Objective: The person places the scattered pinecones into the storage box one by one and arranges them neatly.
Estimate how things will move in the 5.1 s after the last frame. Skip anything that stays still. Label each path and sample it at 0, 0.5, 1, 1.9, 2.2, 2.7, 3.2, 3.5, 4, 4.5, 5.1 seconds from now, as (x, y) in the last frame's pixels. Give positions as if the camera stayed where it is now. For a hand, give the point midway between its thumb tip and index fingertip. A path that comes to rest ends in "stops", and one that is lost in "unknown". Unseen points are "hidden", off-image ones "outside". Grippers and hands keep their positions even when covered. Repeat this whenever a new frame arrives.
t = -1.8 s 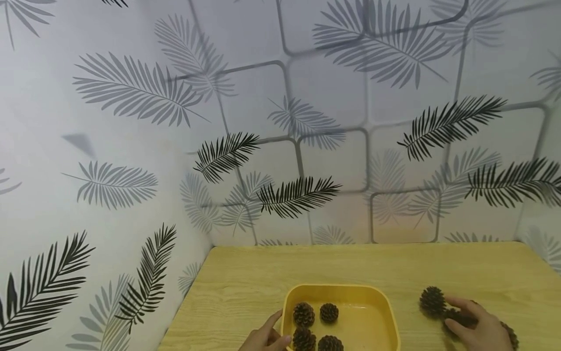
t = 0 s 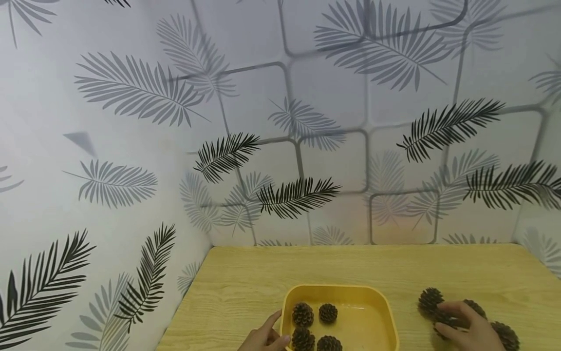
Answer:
small brown pinecone: (446, 321) (436, 313) (414, 308) (381, 311) (375, 309) (365, 306) (359, 303) (357, 302) (352, 305) stops
right hand: (423, 302) (416, 293) (399, 289) (370, 291) (363, 292) (355, 289) (348, 286) (345, 287) (340, 289) (338, 293) (338, 294)

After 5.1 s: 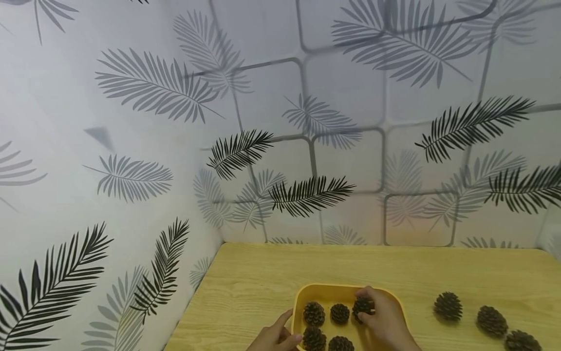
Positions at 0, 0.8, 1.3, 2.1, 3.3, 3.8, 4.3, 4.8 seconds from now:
right hand: (350, 295) (349, 296) (348, 297) (357, 293) (373, 289) (385, 293) (403, 301) (416, 301)

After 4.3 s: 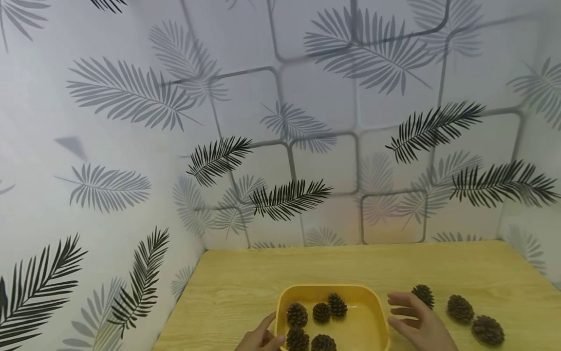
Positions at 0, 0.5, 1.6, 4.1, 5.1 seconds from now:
right hand: (379, 295) (391, 294) (437, 289) unknown

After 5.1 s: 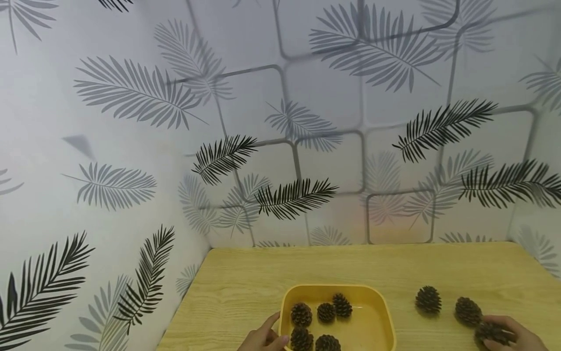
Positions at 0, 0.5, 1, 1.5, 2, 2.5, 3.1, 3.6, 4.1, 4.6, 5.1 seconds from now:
large brown pinecone: hidden hidden hidden (474, 319) (457, 312) (448, 306) (435, 305) (426, 305) (406, 304) (386, 307) (360, 324)

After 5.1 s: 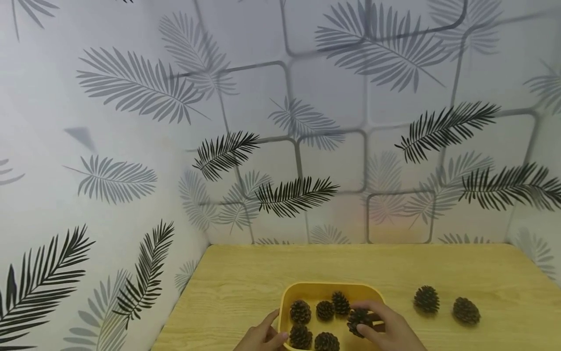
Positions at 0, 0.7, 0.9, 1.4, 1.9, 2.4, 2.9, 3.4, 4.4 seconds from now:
large brown pinecone: (361, 323) (355, 329) (353, 331) (352, 333) (351, 334) (349, 340) stops
right hand: (348, 303) (339, 313) (337, 316) (337, 320) (337, 320) (341, 317) (354, 302) (370, 294) (400, 285)

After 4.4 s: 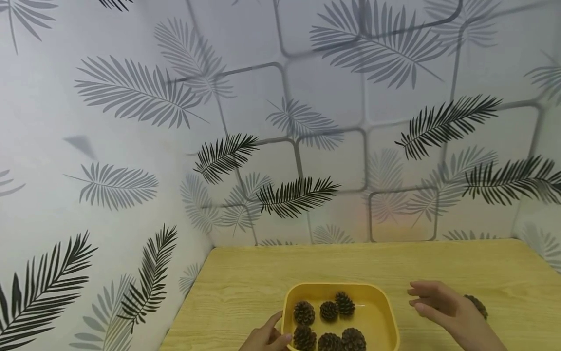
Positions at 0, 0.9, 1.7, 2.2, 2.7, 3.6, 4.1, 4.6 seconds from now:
right hand: (403, 283) (435, 272) (461, 271) (459, 282) (453, 288) (452, 291) stops

